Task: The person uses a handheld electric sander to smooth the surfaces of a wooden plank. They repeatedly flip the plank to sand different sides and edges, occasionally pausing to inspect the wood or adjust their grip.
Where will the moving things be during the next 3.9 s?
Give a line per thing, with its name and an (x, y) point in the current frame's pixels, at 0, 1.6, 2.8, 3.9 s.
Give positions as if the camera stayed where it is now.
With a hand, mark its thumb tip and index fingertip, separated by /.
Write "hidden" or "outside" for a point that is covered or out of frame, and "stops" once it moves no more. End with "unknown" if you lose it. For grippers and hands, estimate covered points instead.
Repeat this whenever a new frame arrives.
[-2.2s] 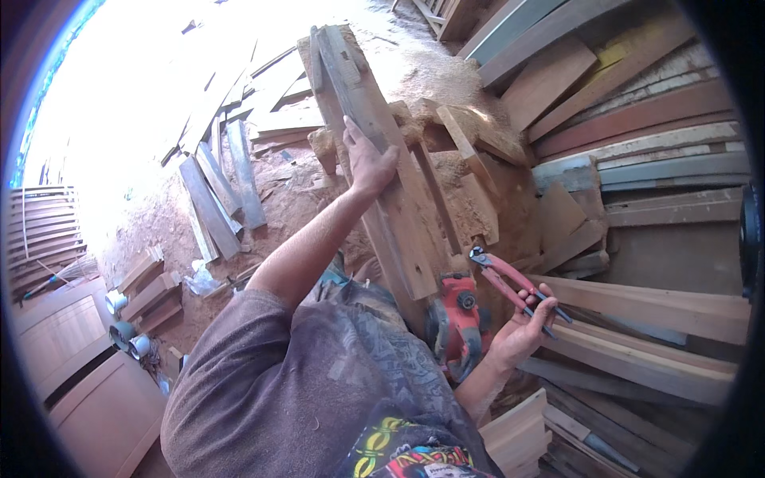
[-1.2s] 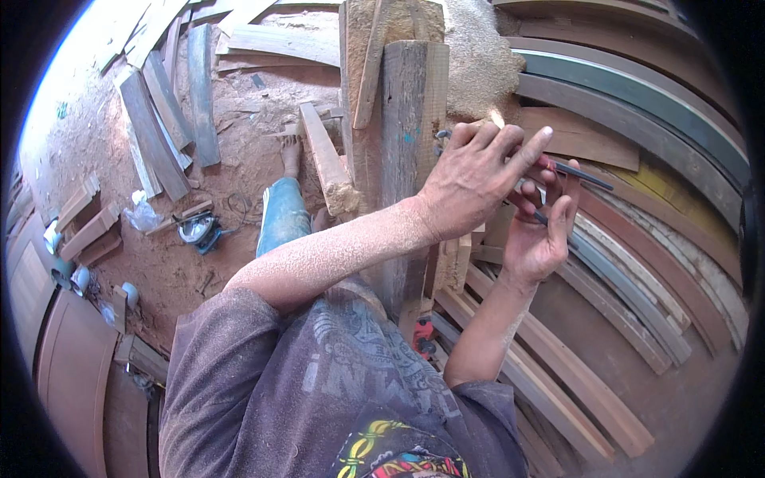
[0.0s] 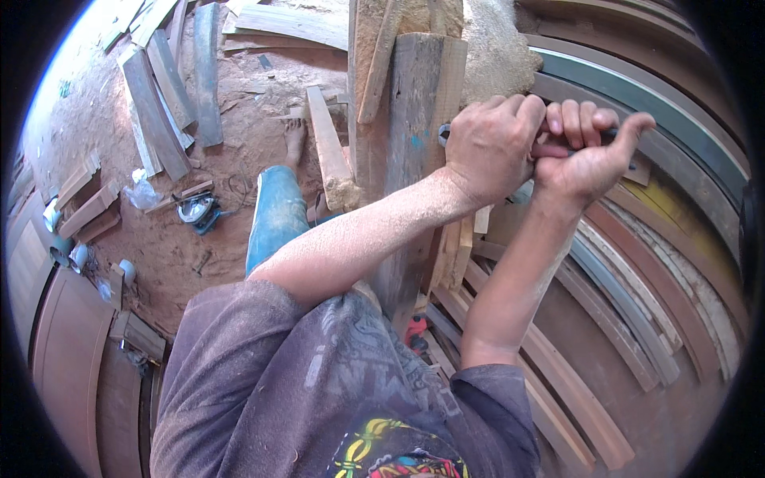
weathered wooden plank: (415, 158) (404, 260) (372, 243) (373, 235)
red-handled pincers: (538, 142) (418, 381) (400, 387) hidden
left hand: (548, 146)/(528, 126) (394, 308)/(437, 294) (356, 273)/(407, 270) (359, 281)/(384, 278)
right hand: (656, 128)/(595, 133) (435, 396)/(424, 392) (410, 417)/(407, 407) (375, 371)/(377, 362)

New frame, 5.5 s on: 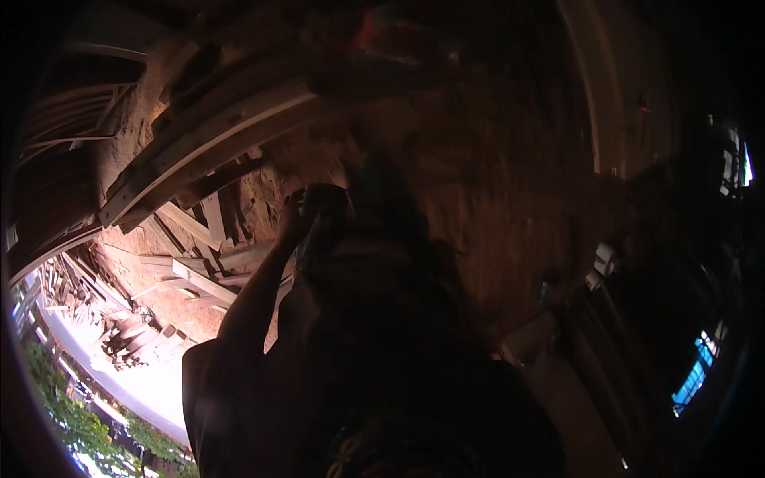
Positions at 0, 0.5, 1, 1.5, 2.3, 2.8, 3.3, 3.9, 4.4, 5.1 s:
yellow and black screwdriver: hidden (410, 135) (410, 135) (410, 135) (412, 179) (398, 202) (296, 209) (295, 119) (296, 118) (271, 115)
hatchet with dark handle: hidden hidden hidden hidden hidden (524, 78) (534, 65) (554, 75) (576, 123) (645, 111)
left hand: (316, 207)/(303, 187) (360, 241)/(351, 228) (409, 227)/(384, 215) (402, 224)/(396, 225) (399, 223)/(385, 217) (423, 198)/(408, 183) (315, 195)/(302, 193) (349, 123)/(331, 89) (340, 135)/(339, 92) (314, 106)/(308, 84)
right hand: (437, 247)/(432, 245) (485, 243)/(483, 243) (471, 178)/(472, 179) (411, 151)/(409, 145) (410, 184)/(410, 179) (425, 190)/(422, 173) (538, 97)/(556, 83) (538, 96)/(546, 86) (548, 97)/(552, 106) (653, 53)/(631, 60)

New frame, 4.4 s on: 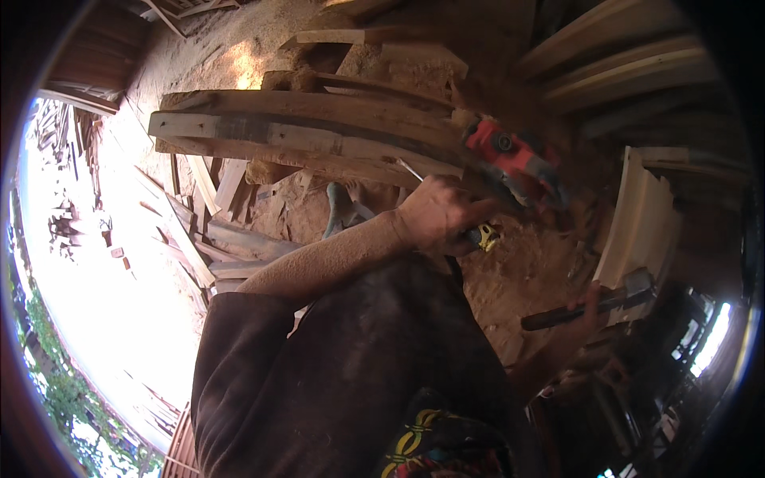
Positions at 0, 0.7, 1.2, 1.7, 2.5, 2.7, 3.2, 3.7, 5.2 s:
yellow and black screwdriver: (452, 208) (442, 195) (447, 189) (457, 187) (357, 134) (355, 131) (361, 134) (371, 92) (321, 172)
hatchet with dark handle: (598, 305) (642, 333) (653, 314) (570, 279) (574, 166) (568, 161) (651, 110) (540, 45) (530, 120)
left hand: (466, 238)/(491, 212) (476, 214)/(485, 197) (476, 208)/(487, 188) (487, 216)/(491, 198) (381, 85)/(374, 109) (376, 85)/(374, 109) (396, 85)/(385, 114) (400, 69)/(391, 77) (320, 124)/(333, 138)
right hand: (593, 284)/(590, 287) (662, 320)/(652, 314) (615, 263)/(624, 257) (546, 258)/(553, 268) (542, 178)/(549, 171) (537, 171)/(546, 170) (593, 117)/(603, 106) (516, 88)/(523, 77) (506, 154)/(512, 141)

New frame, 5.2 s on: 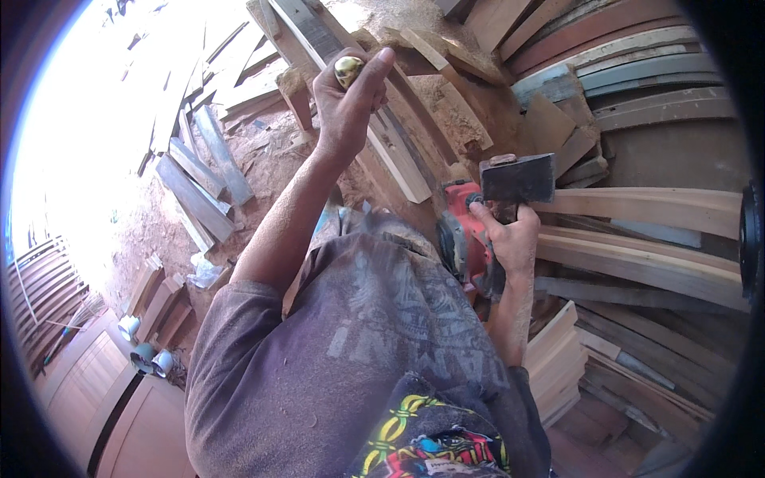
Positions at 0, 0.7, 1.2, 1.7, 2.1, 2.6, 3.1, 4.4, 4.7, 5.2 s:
yellow and black screwdriver: (353, 81) (371, 90) (353, 70) (369, 70) (375, 83) (397, 92) (393, 91) (443, 199) (396, 184) (347, 102)
hatchet with dark handle: (513, 197) (665, 157) (517, 106) (528, 191) (511, 185) (559, 142) (542, 36) (514, 228) (511, 248) (500, 253)
left hand: (383, 55)/(379, 73) (410, 71)/(397, 89) (384, 48)/(377, 65) (411, 48)/(394, 73) (417, 67)/(399, 89) (440, 85)/(416, 99) (433, 87)/(414, 100) (467, 230)/(477, 217) (431, 209)/(430, 183) (375, 114)/(362, 106)
right hand: (476, 207)/(487, 204) (531, 82)/(548, 88) (483, 137)/(504, 127) (493, 200)/(506, 200) (477, 198)/(486, 193) (516, 151)/(525, 153) (503, 64)/(542, 77) (489, 212)/(497, 220) (490, 224)/(496, 232) (480, 233)/(484, 243)

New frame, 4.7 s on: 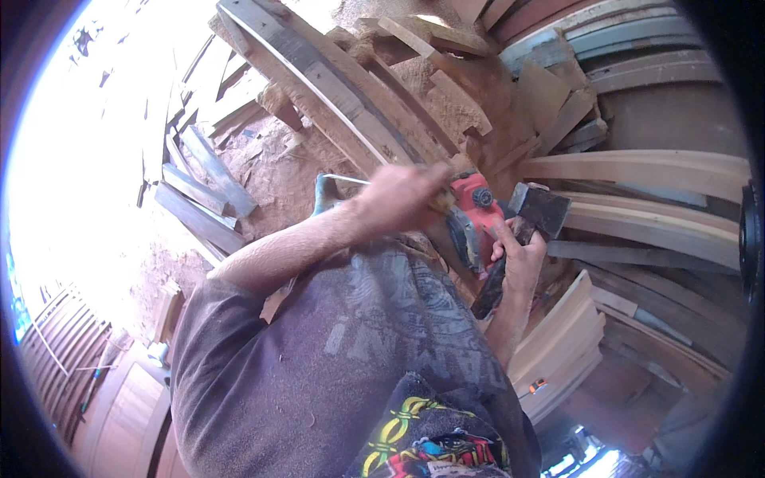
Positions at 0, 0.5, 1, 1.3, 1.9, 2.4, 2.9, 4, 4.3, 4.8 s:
yellow and black screwdriver: (400, 191) (332, 116) (407, 212) (412, 205) (414, 205) (422, 205) (400, 87) (422, 112) (421, 97) (413, 93)
hatchet with dark handle: (521, 239) (515, 245) (525, 255) (529, 261) (591, 293) (565, 319) (519, 282) (641, 244) (550, 140) (506, 208)
left hand: (438, 211)/(434, 185) (367, 124)/(352, 116) (445, 246)/(455, 234) (450, 232)/(457, 227) (456, 229)/(460, 222) (449, 236)/(456, 219) (448, 100)/(434, 101) (463, 126)/(443, 124) (463, 102)/(456, 100) (462, 80)/(447, 87)
right hand: (498, 218)/(505, 224) (490, 228)/(494, 237) (497, 237)/(501, 243) (505, 243)/(510, 248) (579, 258)/(578, 268) (526, 271)/(535, 272) (484, 262)/(504, 257) (557, 162)/(564, 174) (504, 145)/(518, 147) (469, 202)/(477, 207)

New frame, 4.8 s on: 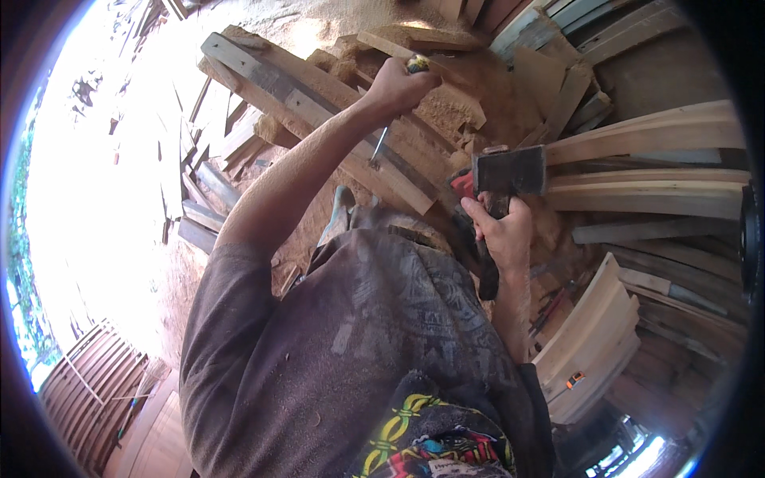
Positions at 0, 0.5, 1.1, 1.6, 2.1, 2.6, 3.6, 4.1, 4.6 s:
red-handled pincers: (545, 311) (545, 311) (545, 311) (545, 311) (545, 311) (545, 311) (555, 272) (562, 236) (466, 178)
yellow and black screwdriver: (398, 99) (378, 127) (342, 137) (546, 267) (551, 315) (550, 322) (548, 335) (548, 335) hidden
hatchet with dark handle: (501, 197) (518, 230) (560, 306) (532, 300) (570, 309) (570, 309) hidden hidden hidden
left hand: (440, 77)/(427, 86) (426, 93)/(408, 97) (358, 146)/(345, 144) (538, 272)/(552, 265) (510, 332)/(526, 339) (501, 282)/(511, 272) (366, 166)/(362, 159) (440, 209)/(447, 177) (478, 184)/(475, 154)
right hand: (468, 198)/(478, 202) (486, 217)/(494, 223) (539, 288)/(542, 292) (513, 295)/(527, 295) (558, 304)/(548, 291) (541, 304)/(558, 306) (565, 298)/(570, 293) (563, 252)/(548, 241) (517, 193)/(505, 164)

